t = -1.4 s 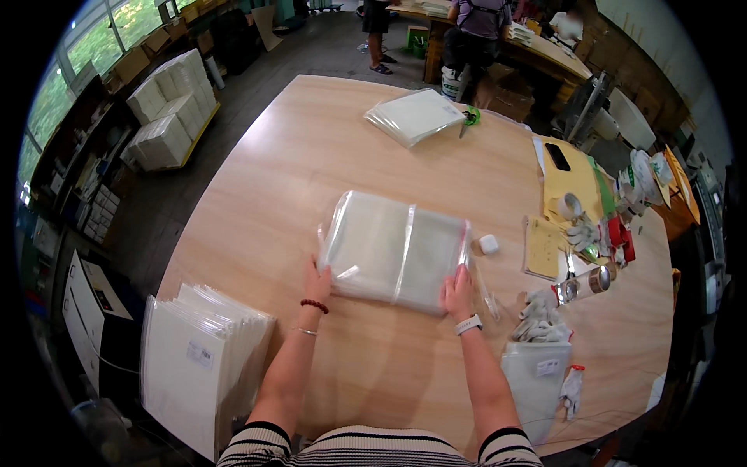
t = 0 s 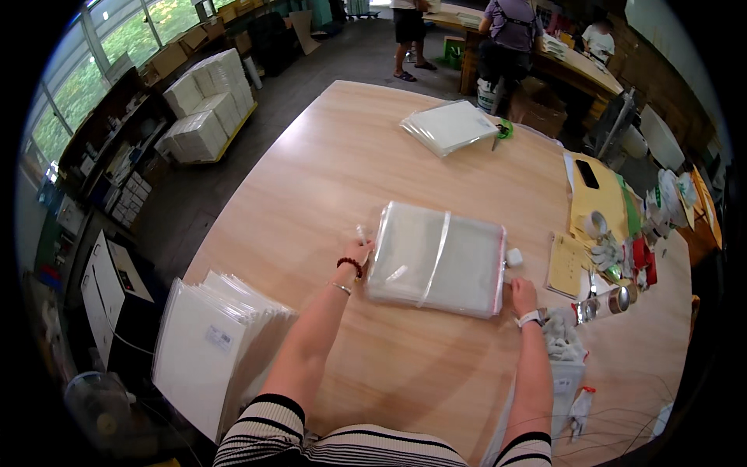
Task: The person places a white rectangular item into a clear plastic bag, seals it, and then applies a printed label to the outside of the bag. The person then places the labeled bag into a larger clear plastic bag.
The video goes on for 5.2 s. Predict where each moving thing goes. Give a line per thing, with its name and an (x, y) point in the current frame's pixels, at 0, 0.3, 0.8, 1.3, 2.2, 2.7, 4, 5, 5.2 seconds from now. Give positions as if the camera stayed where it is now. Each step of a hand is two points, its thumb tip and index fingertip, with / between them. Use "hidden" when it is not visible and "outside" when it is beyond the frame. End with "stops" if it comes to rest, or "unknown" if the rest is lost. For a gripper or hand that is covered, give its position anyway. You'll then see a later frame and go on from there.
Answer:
clear plastic tying strip: (504, 284) (510, 285) (517, 292) (530, 291) (448, 255) (440, 262) (446, 269) (445, 263) (436, 268)
left hand: (372, 240)/(368, 242) (328, 226)/(340, 231) (312, 234)/(312, 239) (347, 274)/(347, 284) (454, 238)/(451, 251) (439, 247)/(447, 259) (441, 283)/(437, 284) (434, 255)/(437, 261) (427, 255)/(431, 262)
right hand: (515, 281)/(516, 282) (526, 280)/(527, 287) (536, 292)/(538, 297) (550, 290)/(550, 295) (447, 261)/(450, 255) (443, 263)/(445, 257) (454, 248)/(455, 248) (470, 260)/(465, 250) (466, 266)/(462, 259)

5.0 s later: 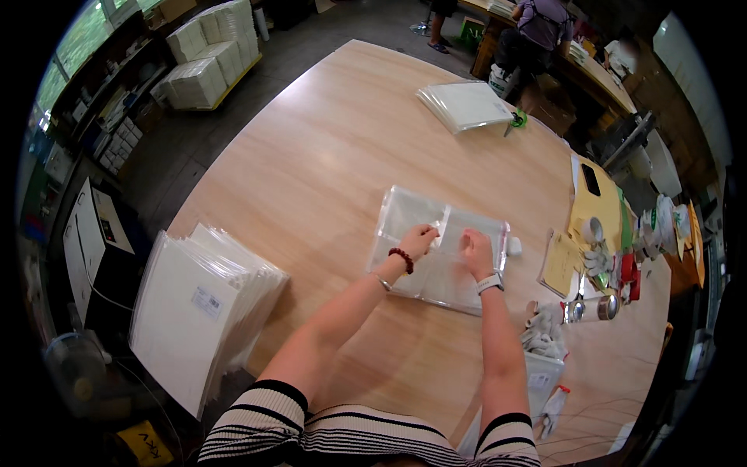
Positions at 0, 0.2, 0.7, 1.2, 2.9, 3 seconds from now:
clear plastic tying strip: (445, 242) (436, 245) (425, 245) (441, 246) stops
left hand: (436, 231)/(437, 238) (429, 230)/(432, 238) (398, 222)/(403, 228) (433, 232)/(433, 237) (423, 236)/(423, 236) (421, 237)/(421, 237)
right hand: (470, 242)/(466, 231) (466, 248)/(464, 240) (458, 246)/(454, 249) (457, 239)/(450, 238) (450, 255)/(451, 254) (451, 259)/(453, 258)

